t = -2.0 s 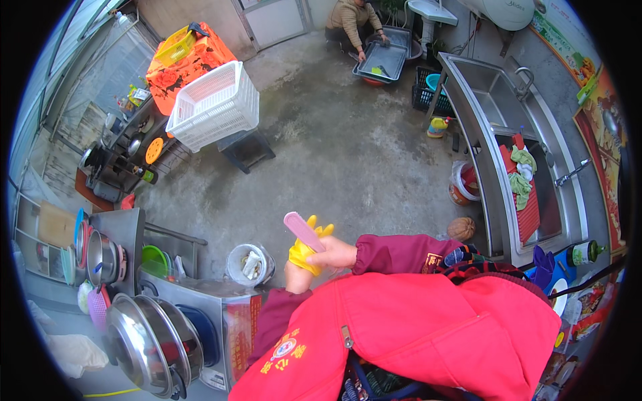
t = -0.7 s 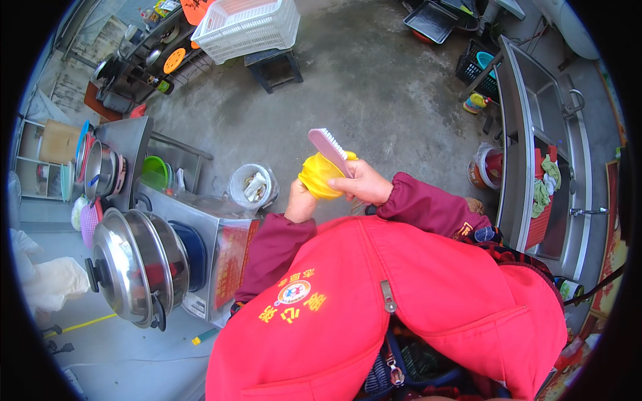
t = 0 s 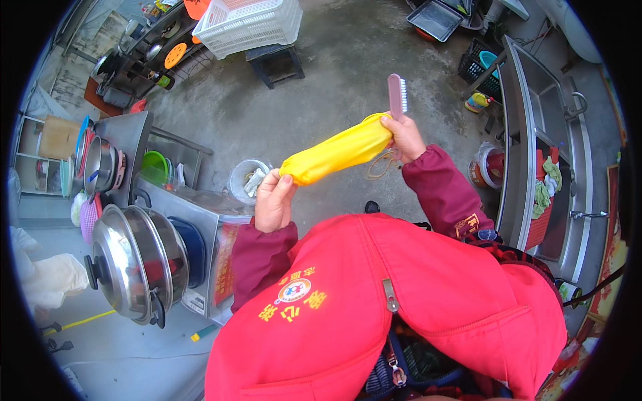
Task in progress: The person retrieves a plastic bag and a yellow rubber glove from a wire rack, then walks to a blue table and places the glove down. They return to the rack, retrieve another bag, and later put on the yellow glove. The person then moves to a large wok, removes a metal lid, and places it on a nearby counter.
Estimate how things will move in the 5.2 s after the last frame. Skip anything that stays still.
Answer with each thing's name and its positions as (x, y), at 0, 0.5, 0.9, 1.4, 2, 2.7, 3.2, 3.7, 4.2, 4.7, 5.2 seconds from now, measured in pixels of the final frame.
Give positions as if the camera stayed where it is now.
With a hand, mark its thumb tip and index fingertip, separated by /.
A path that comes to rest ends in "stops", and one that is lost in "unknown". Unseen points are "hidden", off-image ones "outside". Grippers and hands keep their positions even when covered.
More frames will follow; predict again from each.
yellow rubber glove: (338, 151) (347, 144) (320, 154) (336, 170) (250, 187) (250, 187) (250, 187) (250, 187) (250, 187) (250, 187) hidden
pink scrub brush: (397, 100) (413, 89) (366, 120) (350, 152) (354, 155) (290, 214) (298, 293) (305, 351) (313, 273) (349, 137) (354, 46)
left hand: (295, 178)/(295, 175) (303, 178)/(298, 176) (307, 162)/(310, 166) (323, 174)/(329, 171) (259, 185)/(264, 193) (277, 231)/(286, 219) (299, 299)/(286, 295) (307, 361)/(291, 361) (300, 283)/(289, 277) (327, 141)/(314, 130) (335, 45)/(331, 36)
right hand: (378, 118)/(374, 120) (396, 108)/(392, 107) (354, 150)/(354, 139) (351, 176)/(351, 175) (355, 175)/(353, 174) (304, 223)/(303, 215) (319, 290)/(319, 286) (327, 335)/(331, 334) (348, 256)/(350, 257) (383, 138)/(384, 141) (396, 59)/(394, 60)

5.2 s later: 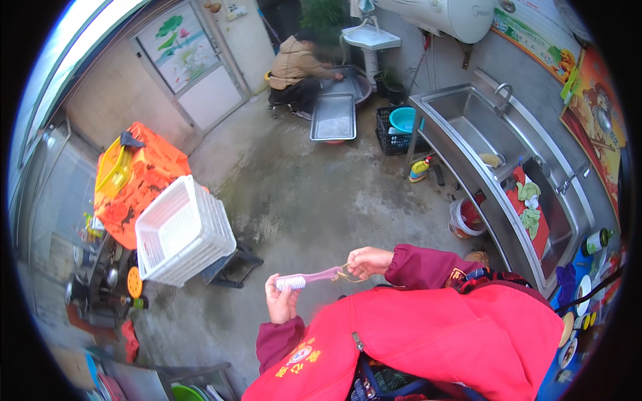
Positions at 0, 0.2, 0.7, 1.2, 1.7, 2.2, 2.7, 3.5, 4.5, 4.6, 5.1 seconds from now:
pink scrub brush: (306, 278) (303, 253) (365, 194) (374, 145) (385, 110) (381, 87) (385, 65) (400, 42) (419, 25) stops
left hand: (289, 287)/(278, 275) (283, 254)/(276, 245) (315, 192)/(314, 191) (301, 142)/(304, 142) (310, 109)/(312, 111) (306, 108)/(308, 110) (308, 98)/(309, 99) (330, 100)/(331, 101) (340, 116)/(343, 120) (341, 115)/(344, 119) (340, 110)/(342, 113)
right hand: (353, 264)/(352, 265) (365, 230)/(362, 231) (362, 145)/(361, 148) (378, 102)/(377, 105) (378, 72)/(377, 72) (374, 49)/(374, 46) (377, 30)/(380, 28) (393, 15)/(396, 13) (405, 2)/(409, 1) (407, 3)/(410, 1) (408, 12)/(414, 11)

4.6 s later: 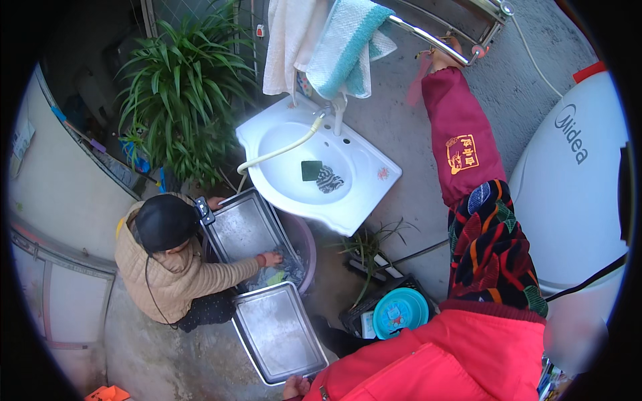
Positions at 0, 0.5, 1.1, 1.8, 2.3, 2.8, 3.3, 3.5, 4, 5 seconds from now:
left hand: (293, 375)/(300, 374) (291, 375)/(294, 373) outside outside outside (292, 381)/(289, 378) (352, 383)/(349, 379) (374, 387)/(372, 384) (445, 396)/(437, 400) (530, 343)/(527, 345)
right hand: (436, 38)/(443, 35) (432, 70)/(445, 66) (375, 243)/(382, 225) (358, 371)/(355, 364) (412, 382)/(410, 378) outside outside outside outside (495, 392)/(492, 390)

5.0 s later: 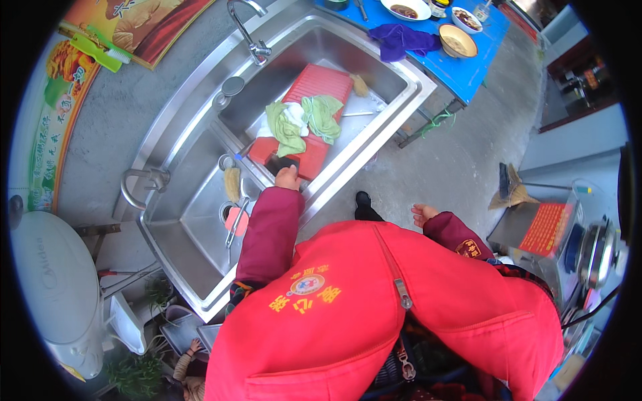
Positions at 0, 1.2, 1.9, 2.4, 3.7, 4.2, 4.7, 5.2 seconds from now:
red washboard with cloths on it: (305, 118) (290, 108) (303, 100) stops
left hand: (291, 163)/(294, 167) (252, 129)/(252, 133) (265, 187)/(264, 189) (277, 254)/(282, 255) (337, 328)/(340, 324) (269, 321)/(271, 317) (229, 292)/(232, 289) (234, 229)/(239, 228)
right hand: (416, 206)/(413, 206) (424, 172)/(422, 174) (399, 162)/(397, 164) (372, 158)/(371, 160) (351, 193)/(350, 192) (320, 342)/(314, 342) (332, 354)/(319, 357) (362, 334)/(356, 330)

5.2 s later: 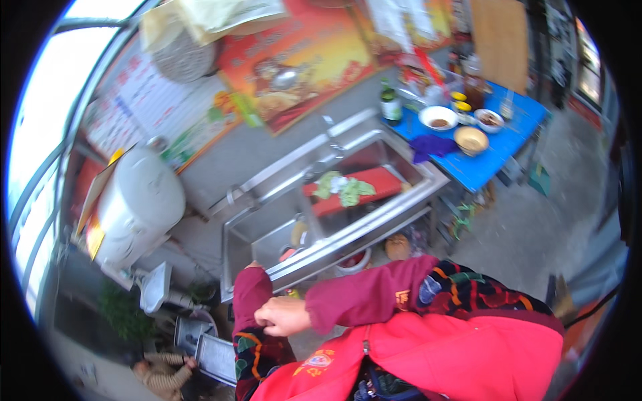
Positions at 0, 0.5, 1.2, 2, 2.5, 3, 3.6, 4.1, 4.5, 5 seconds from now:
left hand: (260, 253)/(263, 255) (298, 219)/(301, 222) (311, 217)/(308, 221) (294, 186)/(296, 188) (266, 158)/(270, 158) (301, 179)/(300, 187) (332, 237)/(329, 238) (363, 280)/(360, 281) (381, 278)/(380, 281) (338, 200)/(339, 203)
right hand: (270, 328)/(269, 322) (292, 298)/(292, 294) (297, 283)/(293, 274) (278, 288)/(280, 278) (283, 277)/(284, 263) (288, 312)/(287, 306) (284, 295)/(287, 289) (291, 282)/(293, 279) (270, 286)/(274, 284) (314, 286)/(317, 280)

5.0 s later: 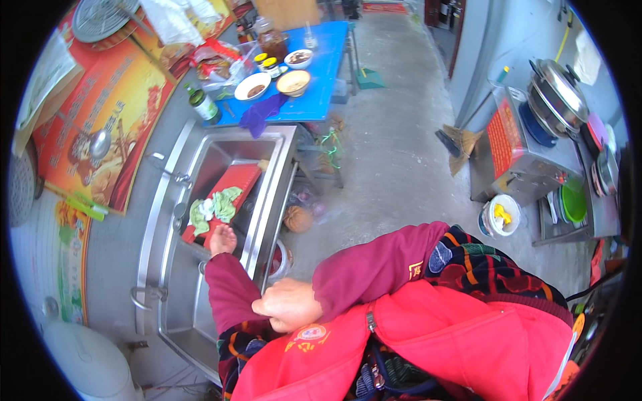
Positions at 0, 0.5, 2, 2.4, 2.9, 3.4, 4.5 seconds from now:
left hand: (219, 225)/(221, 226) (381, 126)/(382, 126) (508, 180)/(514, 170) (485, 190)/(483, 180) (500, 197)/(502, 189) (509, 182)/(522, 173) (424, 177)/(426, 178)
right hand: (278, 317)/(273, 310) (358, 159)/(355, 156) (438, 121)/(437, 123) (493, 67)/(493, 67) (458, 85)/(461, 82) (441, 141)/(441, 137) (525, 139)/(522, 138)

